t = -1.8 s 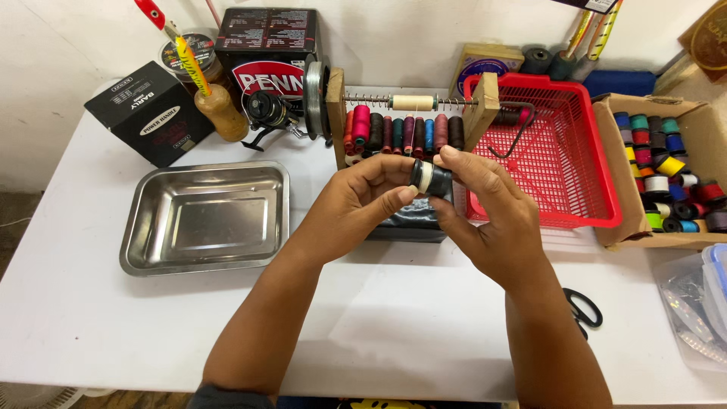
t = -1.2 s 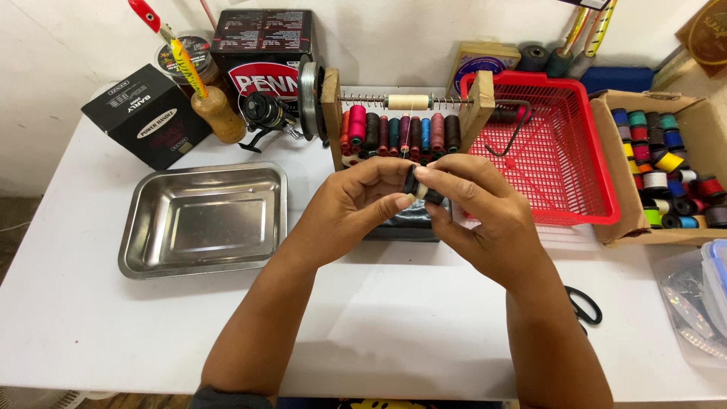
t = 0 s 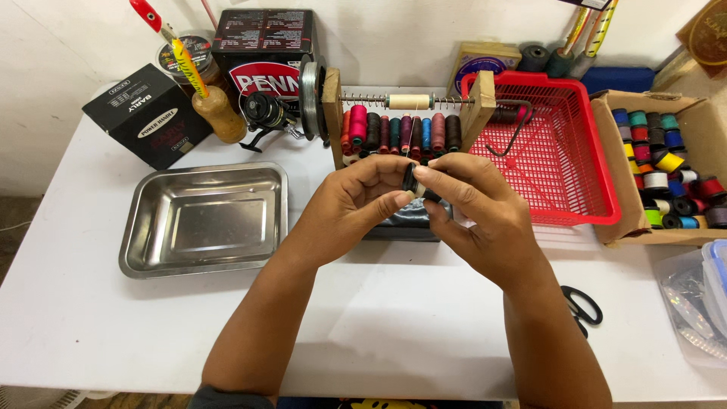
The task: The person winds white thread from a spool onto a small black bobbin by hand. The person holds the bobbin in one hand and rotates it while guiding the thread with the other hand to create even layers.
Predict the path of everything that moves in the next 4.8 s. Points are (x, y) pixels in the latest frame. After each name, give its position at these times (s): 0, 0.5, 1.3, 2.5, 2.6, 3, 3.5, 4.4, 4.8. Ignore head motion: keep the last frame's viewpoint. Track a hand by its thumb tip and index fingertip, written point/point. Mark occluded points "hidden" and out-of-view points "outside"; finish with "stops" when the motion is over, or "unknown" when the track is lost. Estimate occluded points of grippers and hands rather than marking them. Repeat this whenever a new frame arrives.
small black bobbin with white thread: (423, 183) (426, 182) (423, 184) (425, 186) (428, 188) (424, 191) (418, 206) (415, 230) (489, 286)
left hand: (408, 196)/(417, 163) (410, 199)/(420, 163) (410, 198)/(417, 165) (409, 203)/(416, 161) (412, 206)/(421, 163) (400, 196)/(417, 161) (387, 163)/(399, 152) (387, 168)/(399, 149) (405, 183)/(414, 159)
right hand: (427, 199)/(416, 166) (436, 200)/(439, 149) (428, 199)/(416, 168) (438, 207)/(440, 149) (444, 204)/(438, 154) (436, 209)/(438, 164) (423, 224)/(428, 190) (423, 247)/(423, 216) (498, 311)/(509, 267)

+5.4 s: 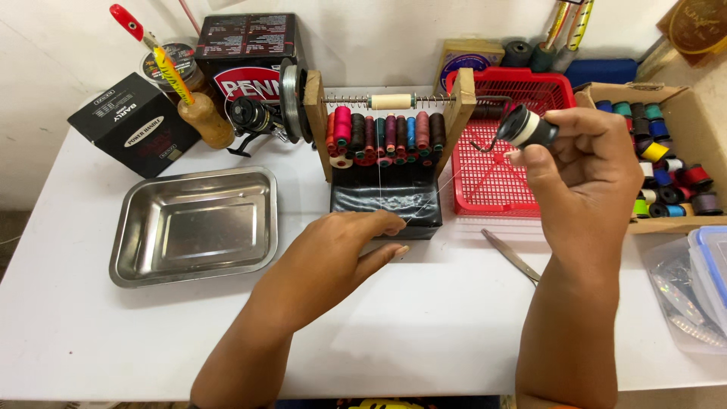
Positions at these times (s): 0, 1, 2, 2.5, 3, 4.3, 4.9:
small black bobbin with white thread: (527, 130) (399, 247) (552, 145) (479, 142) (403, 202) (444, 245) (532, 132)
left hand: (401, 250)/(400, 233) (337, 167)/(335, 165) (400, 243)/(400, 217) (378, 278)/(375, 272) (317, 192)/(312, 190) (381, 176)/(381, 177) (410, 214)/(408, 216)
right hand: (533, 142)/(554, 122) (410, 264)/(402, 237) (565, 164)/(585, 134) (483, 153)/(496, 135) (414, 221)/(409, 194) (459, 271)/(467, 243) (558, 146)/(565, 129)

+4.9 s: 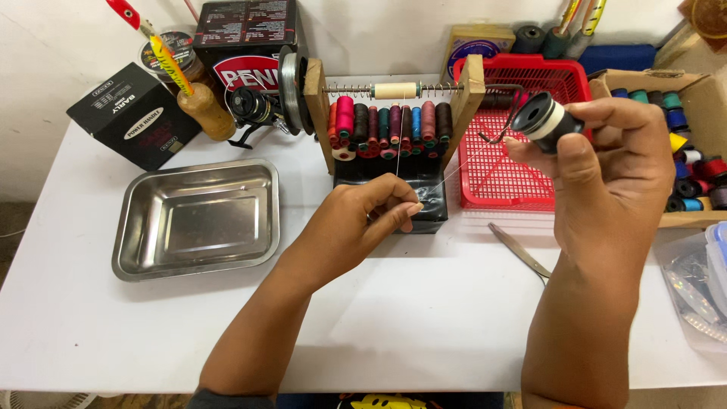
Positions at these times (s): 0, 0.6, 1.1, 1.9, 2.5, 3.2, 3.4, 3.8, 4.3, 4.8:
small black bobbin with white thread: (548, 123) (488, 128) (424, 173) (409, 226) (513, 208) (521, 125) (499, 125) (434, 163) (399, 219) (429, 247)
left hand: (415, 209)/(413, 211) (397, 240)/(389, 239) (356, 198)/(349, 202) (365, 157)/(361, 156) (405, 186)/(404, 191) (400, 238)/(397, 221) (392, 253)/(391, 249) (363, 216)/(354, 212) (337, 154)/(332, 155) (363, 157)/(364, 158)
right hand: (576, 138)/(582, 119) (504, 130)/(509, 117) (434, 184)/(434, 160) (422, 247)/(414, 217) (538, 235)/(552, 190) (540, 133)/(548, 116) (513, 131)/(522, 116) (443, 176)/(446, 152) (409, 238)/(403, 208) (445, 277)/(443, 237)

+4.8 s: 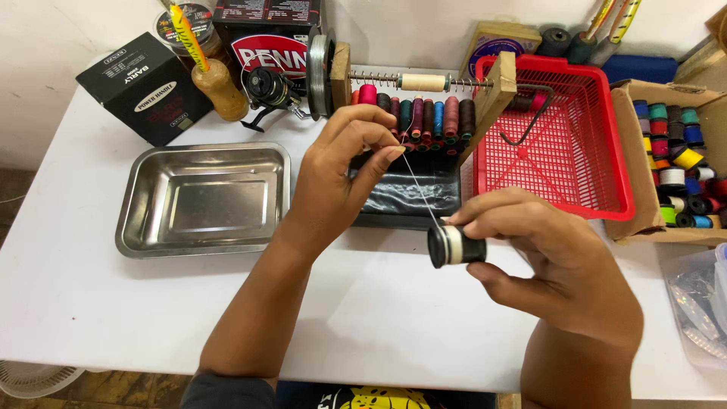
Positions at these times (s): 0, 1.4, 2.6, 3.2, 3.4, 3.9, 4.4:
small black bobbin with white thread: (457, 244) (481, 146) (453, 239) (556, 251) (585, 202) (584, 133) (518, 129)
left hand: (395, 147)/(394, 148) (426, 226)/(421, 223) (408, 173)/(403, 180) (427, 198)/(425, 160) (429, 231)/(429, 180) (427, 284)/(425, 231) (414, 271)/(410, 263)
right hand: (470, 275)/(474, 234) (488, 157)/(498, 135) (465, 263)/(467, 226) (584, 281)/(598, 229) (619, 235)/(640, 184) (611, 155)/(616, 127) (529, 138)/(538, 120)

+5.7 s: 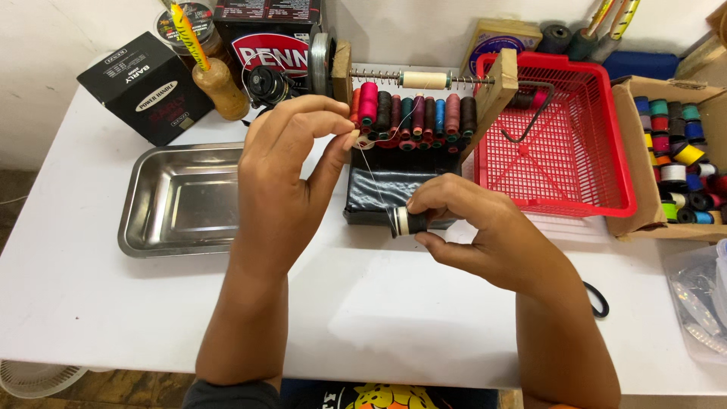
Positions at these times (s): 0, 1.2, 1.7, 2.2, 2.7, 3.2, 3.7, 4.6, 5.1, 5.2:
small black bobbin with white thread: (408, 220) (589, 181) (525, 133) (442, 180) (428, 216) (475, 243) (551, 246) (503, 135) (422, 185) (413, 194)
left hand: (351, 131)/(348, 133) (429, 206)/(434, 202) (428, 256)/(426, 233) (389, 198)/(386, 195) (380, 150)/(377, 153) (419, 167)/(413, 170) (435, 194)/(434, 191) (405, 248)/(401, 243) (355, 174)/(352, 178) (352, 163)/(352, 167)
right hand: (419, 239)/(412, 215) (613, 214)/(641, 170) (537, 145)/(552, 125) (451, 202)/(451, 174) (436, 238)/(431, 209) (493, 271)/(493, 228) (582, 277)/(590, 223) (509, 147)/(523, 127) (431, 207)/(430, 178) (424, 215)/(419, 190)

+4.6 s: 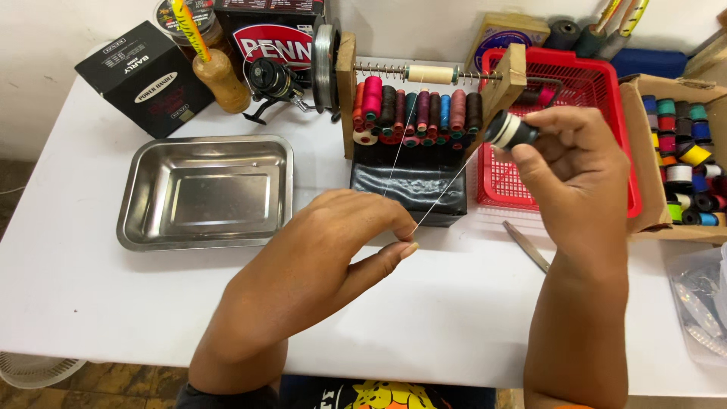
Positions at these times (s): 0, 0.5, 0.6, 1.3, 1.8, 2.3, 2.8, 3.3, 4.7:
small black bobbin with white thread: (511, 132) (428, 182) (418, 191) (422, 218) (558, 258) (602, 160) (517, 134) (455, 158) (427, 226)
left hand: (411, 247)/(407, 242) (361, 171)/(358, 175) (358, 159)/(358, 163) (374, 132)/(368, 138) (432, 182)/(430, 185) (443, 248)/(449, 218) (431, 281)/(433, 246) (396, 219)/(396, 218) (377, 132)/(374, 139)
right hand: (517, 145)/(533, 124) (435, 205)/(435, 175) (429, 213)/(424, 187) (432, 239)/(432, 210) (594, 283)/(596, 234) (631, 184)/(650, 147) (526, 143)/(540, 127) (464, 174)/(468, 149) (437, 247)/(436, 221)

